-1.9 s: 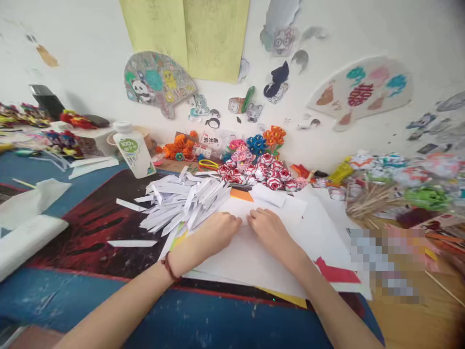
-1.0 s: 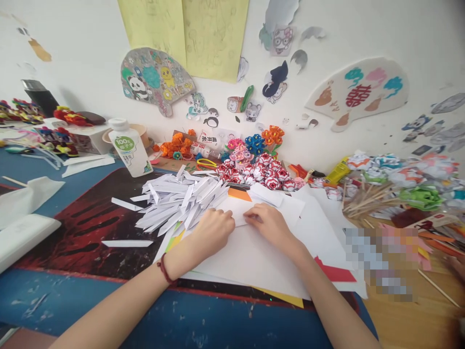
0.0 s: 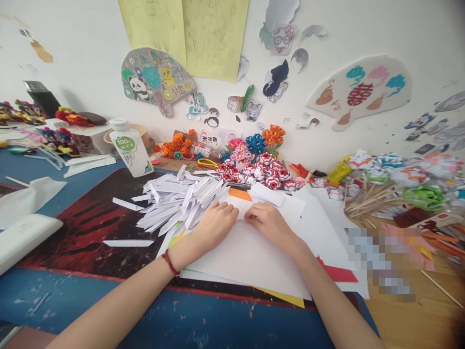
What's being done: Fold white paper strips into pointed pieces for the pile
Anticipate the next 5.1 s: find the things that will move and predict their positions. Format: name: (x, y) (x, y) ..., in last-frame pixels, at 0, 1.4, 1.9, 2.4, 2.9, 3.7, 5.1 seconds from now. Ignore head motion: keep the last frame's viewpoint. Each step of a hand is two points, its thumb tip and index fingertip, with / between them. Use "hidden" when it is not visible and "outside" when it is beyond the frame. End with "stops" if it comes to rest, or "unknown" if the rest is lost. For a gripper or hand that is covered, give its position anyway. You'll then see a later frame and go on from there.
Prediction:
folded white paper strip: (240, 218) (242, 219) (244, 212) (245, 211) (245, 203) hidden hidden
left hand: (234, 218)/(231, 221) (233, 224)/(233, 226) (237, 215)/(233, 217) (239, 216)/(229, 219) (233, 207)/(225, 212) (229, 224)/(231, 226) (229, 225)/(231, 227)
right hand: (248, 219)/(246, 222) (245, 221)/(246, 227) (252, 214)/(253, 219) (264, 214)/(258, 219) (267, 204)/(261, 207) (275, 201)/(270, 199) (277, 198)/(273, 201)

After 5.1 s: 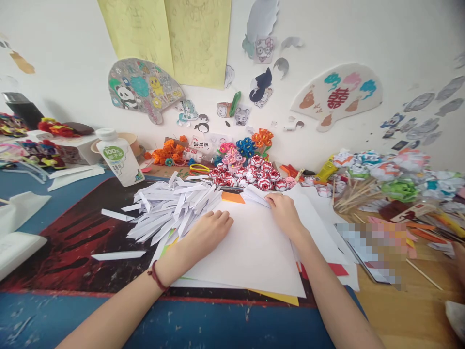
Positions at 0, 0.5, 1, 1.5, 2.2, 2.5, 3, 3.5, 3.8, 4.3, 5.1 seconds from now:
white paper slip: (258, 197) (266, 185) (233, 206) (230, 208) (237, 209) (236, 210) (233, 207) (230, 215) (231, 217) (232, 219) (232, 222)
left hand: (223, 229)/(225, 231) (223, 228)/(225, 230) (231, 206)/(226, 196) (238, 213)/(231, 195) (238, 218)/(237, 203) (238, 217)/(233, 204) (234, 213)/(228, 208) (224, 207)/(217, 214) (225, 205)/(217, 213) (231, 205)/(222, 213) (226, 210)/(229, 201)
right hand: (269, 199)/(266, 203) (276, 193)/(273, 194) (248, 213)/(242, 215) (239, 219)/(245, 227) (232, 226)/(232, 212) (232, 230)/(231, 211) (233, 224)/(231, 211) (237, 216)/(239, 225) (240, 216)/(232, 222) (242, 218)/(231, 218) (239, 220)/(235, 224)

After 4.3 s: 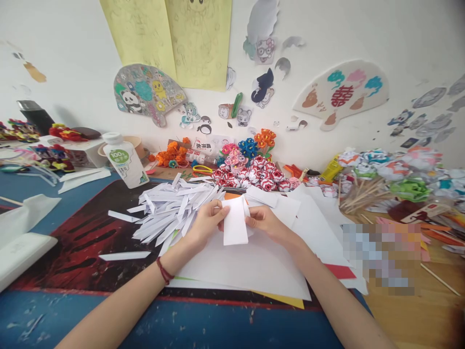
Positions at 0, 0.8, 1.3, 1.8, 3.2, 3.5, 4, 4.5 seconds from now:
left hand: (234, 206)/(225, 214) (228, 211)/(232, 202) (227, 210)/(225, 210) (234, 210)/(233, 216) (235, 211)/(232, 224) (242, 218)/(236, 224) (240, 214)/(240, 218) (238, 214)/(238, 219)
right hand: (245, 219)/(234, 219) (241, 221)/(238, 225) (241, 222)/(237, 225) (244, 211)/(240, 214) (235, 227)/(233, 200) (235, 228)/(232, 199) (237, 226)/(232, 201) (238, 222)/(232, 199)

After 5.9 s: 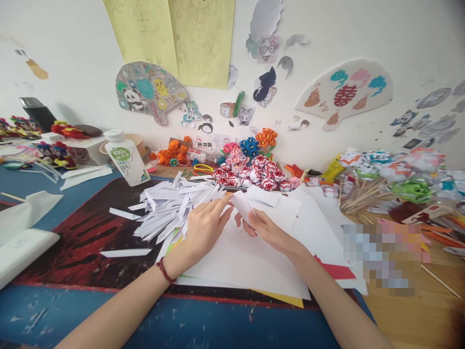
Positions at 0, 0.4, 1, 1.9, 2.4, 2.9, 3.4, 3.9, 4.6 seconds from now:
white paper slip: (243, 207) (243, 207) (247, 210) (243, 209) (243, 210) (242, 212) (237, 220) (238, 225) (239, 219)
left hand: (230, 210)/(232, 197) (231, 210)/(234, 196) (229, 210)/(232, 197) (235, 214)/(233, 206) (226, 204)/(227, 207) (227, 201)/(223, 209) (231, 206)/(225, 214) (231, 206)/(227, 209) (239, 210)/(240, 207)
right hand: (249, 210)/(239, 227) (251, 210)/(240, 227) (262, 200)/(242, 225) (251, 208)/(242, 228) (252, 204)/(236, 223) (246, 208)/(244, 216) (246, 207)/(238, 208) (240, 218)/(241, 224) (247, 211)/(251, 224)

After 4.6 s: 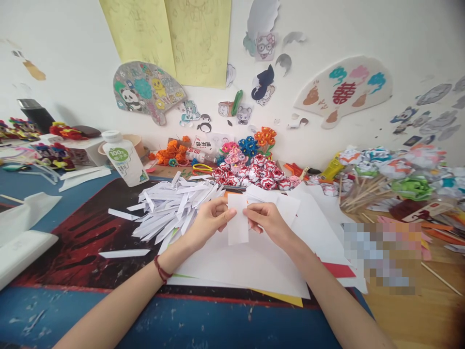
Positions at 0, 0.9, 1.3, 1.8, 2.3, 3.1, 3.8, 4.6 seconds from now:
white paper slip: (238, 218) (238, 221) (234, 221) (236, 225) (237, 225) (239, 225) (239, 227) (238, 232)
left hand: (237, 209)/(239, 207) (241, 212)/(240, 210) (240, 212)/(237, 214) (239, 209)/(240, 215) (240, 212)/(235, 216) stops
right hand: (245, 210)/(250, 223) (242, 213)/(243, 223) (246, 208)/(243, 228) (245, 210)/(247, 225) (243, 212)/(245, 224) (244, 211)/(241, 201) (244, 211)/(241, 204) (243, 214)/(243, 216)

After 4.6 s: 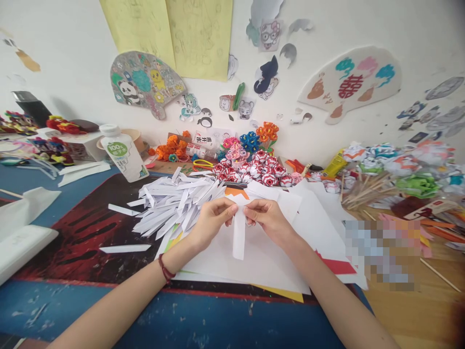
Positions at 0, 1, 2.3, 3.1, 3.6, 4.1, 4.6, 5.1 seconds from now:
right hand: (244, 211)/(245, 213) (243, 213)/(244, 214) (245, 212)/(244, 218) (246, 212)/(243, 203) (247, 212)/(246, 209) stops

